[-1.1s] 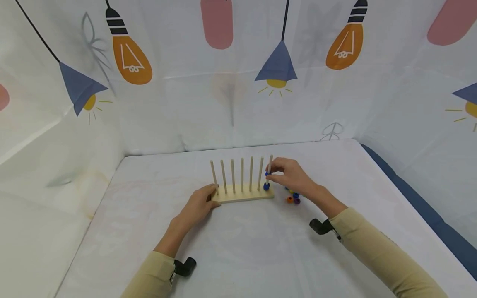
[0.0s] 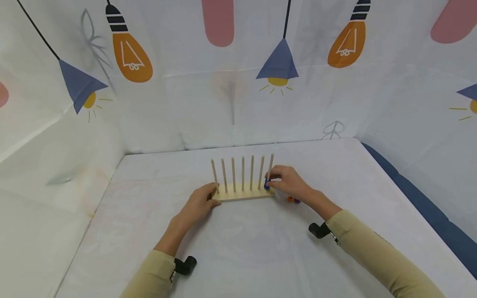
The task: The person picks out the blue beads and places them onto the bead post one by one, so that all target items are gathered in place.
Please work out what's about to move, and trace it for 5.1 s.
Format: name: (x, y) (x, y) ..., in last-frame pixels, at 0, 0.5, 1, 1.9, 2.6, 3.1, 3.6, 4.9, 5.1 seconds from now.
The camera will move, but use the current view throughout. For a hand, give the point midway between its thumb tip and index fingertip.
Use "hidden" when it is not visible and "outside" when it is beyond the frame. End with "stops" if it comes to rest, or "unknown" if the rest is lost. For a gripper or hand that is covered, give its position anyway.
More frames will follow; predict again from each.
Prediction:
blue bead: (289, 185) (289, 185) (289, 185) (286, 184) (284, 175) (284, 166) (282, 160) (275, 152) (273, 153)
right hand: (267, 184) (278, 180) (289, 183) (286, 188) (282, 179) (282, 170) (280, 163) (273, 154) (271, 155)

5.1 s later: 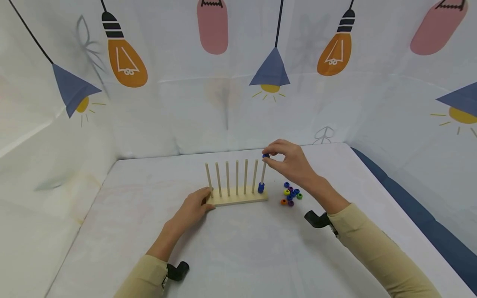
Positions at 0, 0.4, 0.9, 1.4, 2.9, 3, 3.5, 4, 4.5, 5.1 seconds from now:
blue bead: (266, 156) (266, 157) (265, 161) (264, 166) (261, 180) stops
right hand: (264, 158) (263, 160) (263, 164) (263, 170) (260, 184) (260, 184) (264, 183) (277, 181) (286, 182) (295, 187)

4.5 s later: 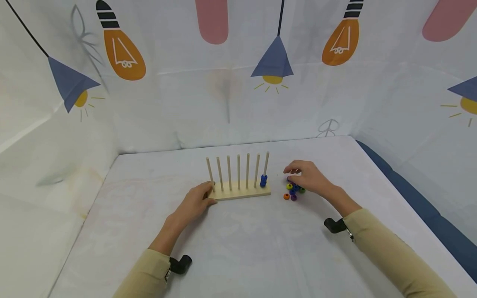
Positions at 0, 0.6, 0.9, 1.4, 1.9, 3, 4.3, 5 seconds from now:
blue bead: (299, 185) (299, 185) (299, 185) (300, 184) (299, 180) (288, 166) (276, 150) (267, 150)
right hand: (288, 177) (298, 181) (301, 185) (301, 185) (301, 183) (288, 169) (276, 151) (268, 152)

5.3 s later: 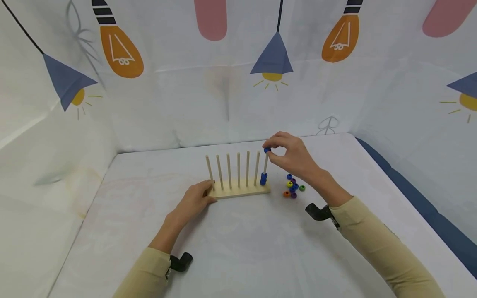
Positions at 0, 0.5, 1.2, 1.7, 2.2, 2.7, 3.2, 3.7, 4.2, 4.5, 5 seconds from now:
blue bead: (267, 150) (267, 151) (266, 157) (265, 162) (265, 168) stops
right hand: (267, 151) (266, 154) (266, 159) (265, 164) (265, 170) (264, 174) (267, 174) (278, 173) (286, 173) (289, 174) (289, 177)

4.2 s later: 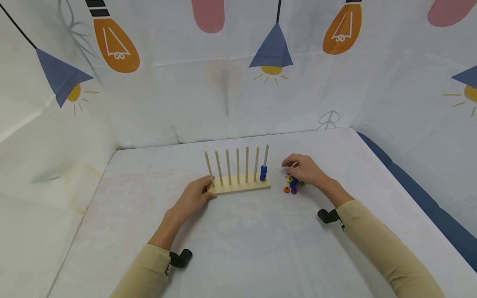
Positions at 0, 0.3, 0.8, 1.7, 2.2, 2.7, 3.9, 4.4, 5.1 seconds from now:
blue bead: (288, 173) (288, 173) (288, 169) (285, 163) (281, 157) (280, 152) (267, 143) (267, 145) (266, 151)
right hand: (286, 169) (289, 170) (289, 173) (285, 166) (281, 161) (278, 154) (267, 145) (266, 146) (265, 154)

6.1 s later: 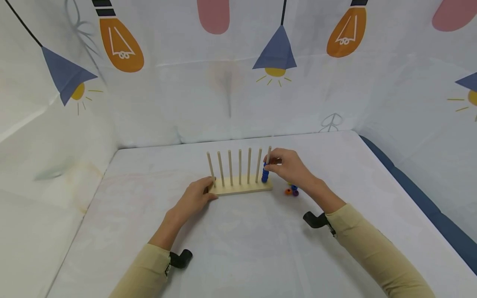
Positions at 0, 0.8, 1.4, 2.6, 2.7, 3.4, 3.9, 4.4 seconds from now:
right hand: (266, 168) (267, 169) (278, 171) (299, 182) (300, 183) (301, 185) (300, 185) (299, 179)

